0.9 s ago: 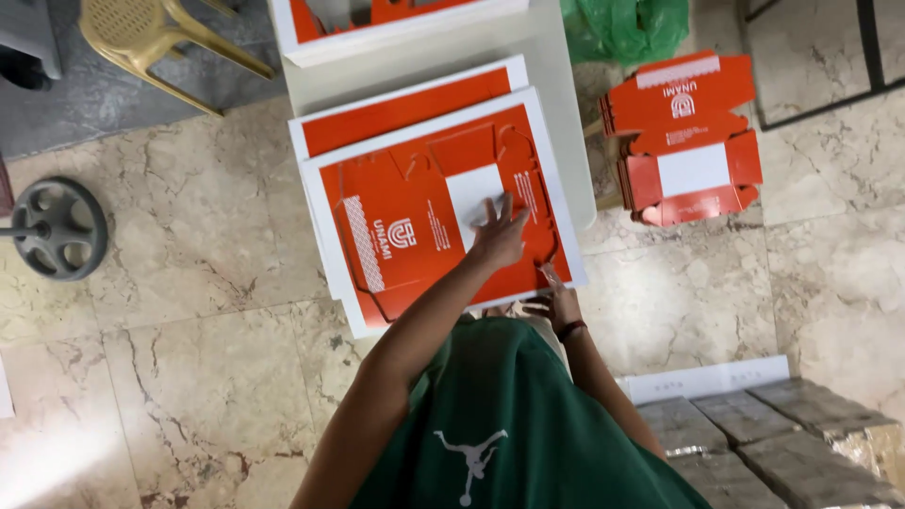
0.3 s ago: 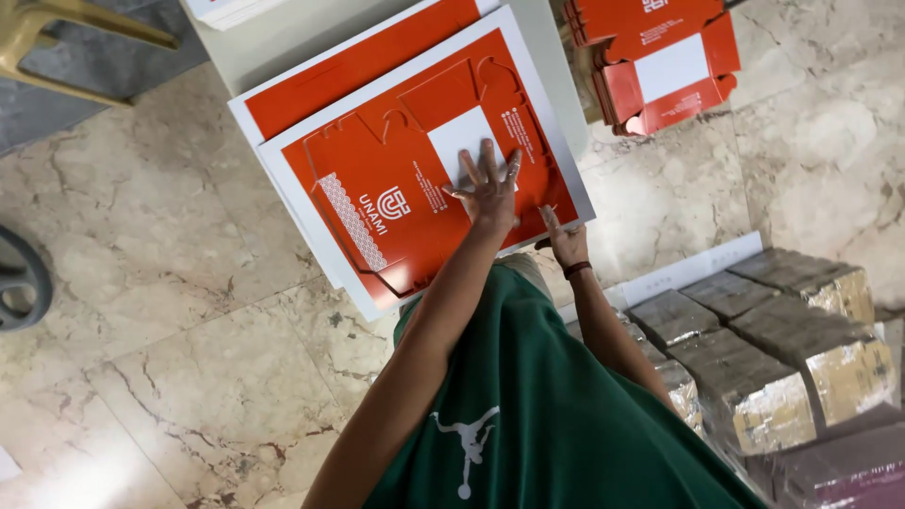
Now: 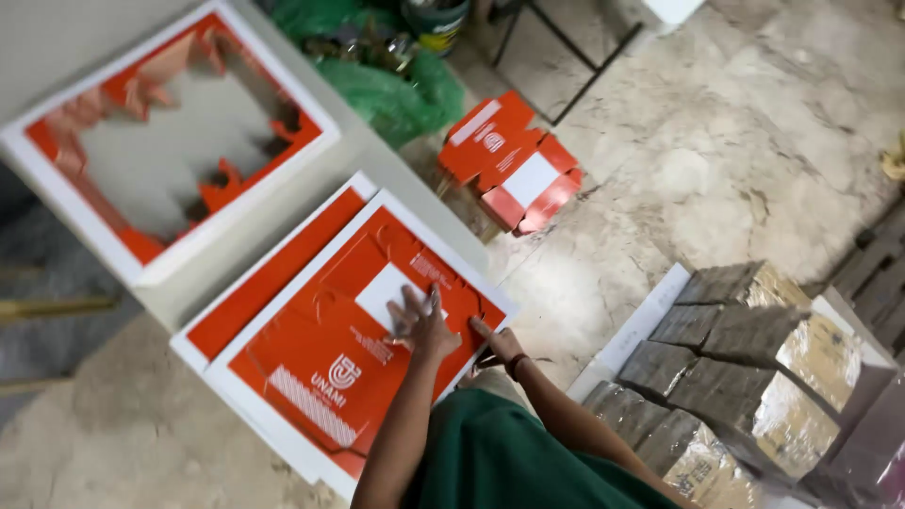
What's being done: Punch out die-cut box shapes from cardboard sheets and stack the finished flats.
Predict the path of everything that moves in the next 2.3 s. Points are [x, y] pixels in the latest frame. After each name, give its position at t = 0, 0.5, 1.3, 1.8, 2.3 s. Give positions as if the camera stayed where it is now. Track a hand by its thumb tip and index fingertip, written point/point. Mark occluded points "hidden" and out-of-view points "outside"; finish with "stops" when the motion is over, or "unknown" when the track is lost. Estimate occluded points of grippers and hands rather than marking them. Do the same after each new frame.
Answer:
left hand: [462, 334]/[429, 285] [466, 334]/[434, 280] [441, 329]/[432, 286] [435, 336]/[425, 300] [423, 381]/[384, 324]
right hand: [464, 317]/[476, 345] [473, 320]/[491, 339] [464, 317]/[477, 329] [494, 316]/[495, 338] [434, 368]/[434, 366]

